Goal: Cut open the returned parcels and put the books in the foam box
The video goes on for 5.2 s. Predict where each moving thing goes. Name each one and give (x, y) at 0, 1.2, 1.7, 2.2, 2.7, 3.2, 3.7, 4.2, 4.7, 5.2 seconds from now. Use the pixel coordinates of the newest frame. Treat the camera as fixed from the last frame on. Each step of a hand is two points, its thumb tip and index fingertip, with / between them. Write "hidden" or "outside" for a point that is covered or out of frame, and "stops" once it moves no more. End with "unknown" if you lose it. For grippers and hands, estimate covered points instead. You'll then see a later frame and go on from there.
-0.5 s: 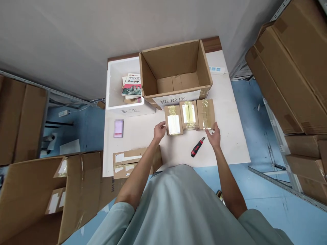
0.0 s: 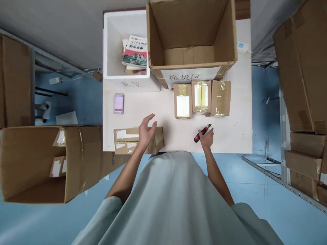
long taped cardboard parcel: (136, 141) (139, 138) (137, 139) (136, 139) (136, 139) (143, 138) (145, 137) (141, 139) (131, 141) (116, 143)
red and black utility knife: (203, 133) hidden (117, 144) (116, 143) (115, 143) (154, 142) (170, 137) (168, 139) (150, 143) (127, 149)
left hand: (156, 121)/(155, 115) (126, 140)/(127, 134) (127, 142)/(128, 136) (126, 142)/(128, 135) (126, 142)/(127, 135) (125, 141)/(127, 134) (128, 138)/(127, 131) (130, 138)/(126, 128) (112, 140)/(113, 129) (107, 153)/(105, 137)

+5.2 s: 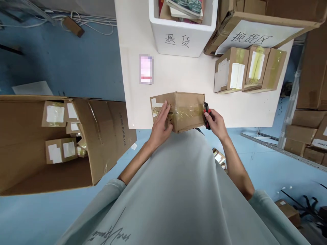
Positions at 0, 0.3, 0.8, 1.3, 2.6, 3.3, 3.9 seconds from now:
long taped cardboard parcel: (179, 112) (194, 109) (195, 112) (195, 111) (196, 111) (193, 109) (200, 112)
red and black utility knife: (206, 115) (217, 108) (209, 119) (188, 120) (225, 120) (216, 112) (218, 127)
left hand: (170, 122)/(171, 103) (177, 118)/(177, 101) (182, 106)/(186, 98) (182, 106)/(185, 98) (209, 112)/(214, 108) (213, 114)/(217, 112) (213, 117)/(216, 116)
right hand: (206, 112)/(205, 116) (214, 109)/(213, 110) (204, 120)/(205, 116) (185, 122)/(185, 115) (224, 123)/(222, 116) (217, 116)/(218, 112) (219, 130)/(218, 129)

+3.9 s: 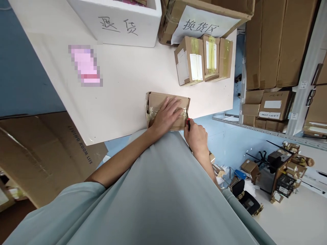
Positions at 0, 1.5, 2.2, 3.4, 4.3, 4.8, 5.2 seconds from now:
long taped cardboard parcel: (168, 112) (144, 110) (162, 103) (161, 103) (172, 104) stops
red and black utility knife: (188, 122) (174, 106) (189, 102) (150, 107) (189, 104) (197, 104) (192, 104)
left hand: (181, 114)/(184, 112) (132, 122)/(128, 108) (140, 112)/(138, 105) (142, 111)/(143, 104) (148, 110)/(148, 104) (150, 109)/(150, 104) (152, 107)/(150, 105)
right hand: (189, 126)/(189, 125) (171, 101)/(171, 105) (187, 99)/(186, 102) (157, 107)/(155, 104) (196, 108)/(192, 105) (201, 105)/(199, 105) (193, 104)/(188, 104)

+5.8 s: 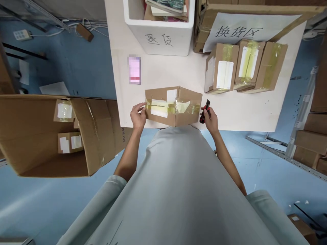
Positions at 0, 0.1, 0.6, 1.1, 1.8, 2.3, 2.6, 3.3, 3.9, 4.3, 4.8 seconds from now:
red and black utility knife: (205, 112) (201, 112) (187, 102) (163, 115) (142, 112) (148, 120) (147, 120) (211, 110) (203, 108) (197, 102) (205, 115)
left hand: (146, 105)/(147, 103) (145, 106)/(145, 102) (154, 114)/(153, 101) (154, 93)/(156, 88) (156, 96)/(157, 90) (156, 99)/(158, 94) (154, 98)/(157, 92) (198, 111)/(191, 90) (196, 116)/(195, 95) (195, 116)/(194, 95) (190, 116)/(189, 96)
right hand: (205, 109)/(202, 109) (201, 108)/(199, 109) (188, 103)/(190, 102) (167, 116)/(174, 112) (151, 115)/(158, 111) (156, 126)/(161, 123) (158, 129)/(161, 126) (208, 115)/(207, 114) (202, 111)/(199, 113) (201, 109)/(201, 109) (207, 121)/(204, 122)

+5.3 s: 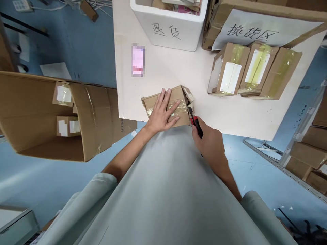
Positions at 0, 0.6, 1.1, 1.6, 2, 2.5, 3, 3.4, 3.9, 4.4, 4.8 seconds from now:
long taped cardboard parcel: (168, 108) (170, 107) (160, 112) (153, 116) (166, 109) (162, 111) (166, 112) (171, 107) (171, 109) (172, 112) (170, 112)
red and black utility knife: (196, 123) (213, 119) (214, 112) (209, 124) stops
left hand: (180, 120)/(181, 101) (180, 121)/(180, 101) (150, 129)/(147, 112) (139, 129)/(139, 113) (142, 104)/(151, 103) (144, 111)/(146, 111) (149, 114)/(147, 114) (151, 118)/(146, 105) (156, 121)/(145, 106) (159, 121)/(149, 105) (181, 123)/(185, 116)
right hand: (195, 127)/(193, 120) (209, 120)/(208, 118) (212, 115)/(215, 109) unknown

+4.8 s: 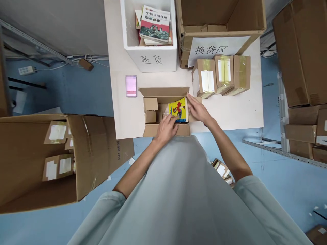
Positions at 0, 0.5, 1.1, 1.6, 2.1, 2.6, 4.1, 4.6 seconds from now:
long taped cardboard parcel: (166, 112) (166, 110) (166, 111) (165, 115) (160, 131) stops
yellow cartoon-cover book: (178, 111) (178, 110) (171, 108) (172, 105) (175, 86) (171, 84) (182, 82) (180, 83)
left hand: (178, 124)/(180, 118) (179, 116)/(179, 117) (172, 114)/(168, 114) (165, 110)/(165, 111) (157, 113)/(163, 109) (153, 92)/(154, 86) (182, 102)/(183, 92) (158, 79)/(150, 61)
right hand: (187, 106)/(184, 95) (189, 103)/(184, 93) (179, 110)/(181, 97) (184, 104)/(183, 100) (190, 82)/(182, 83) (187, 82)/(177, 80) (174, 94)/(175, 84) (199, 71)/(190, 70)

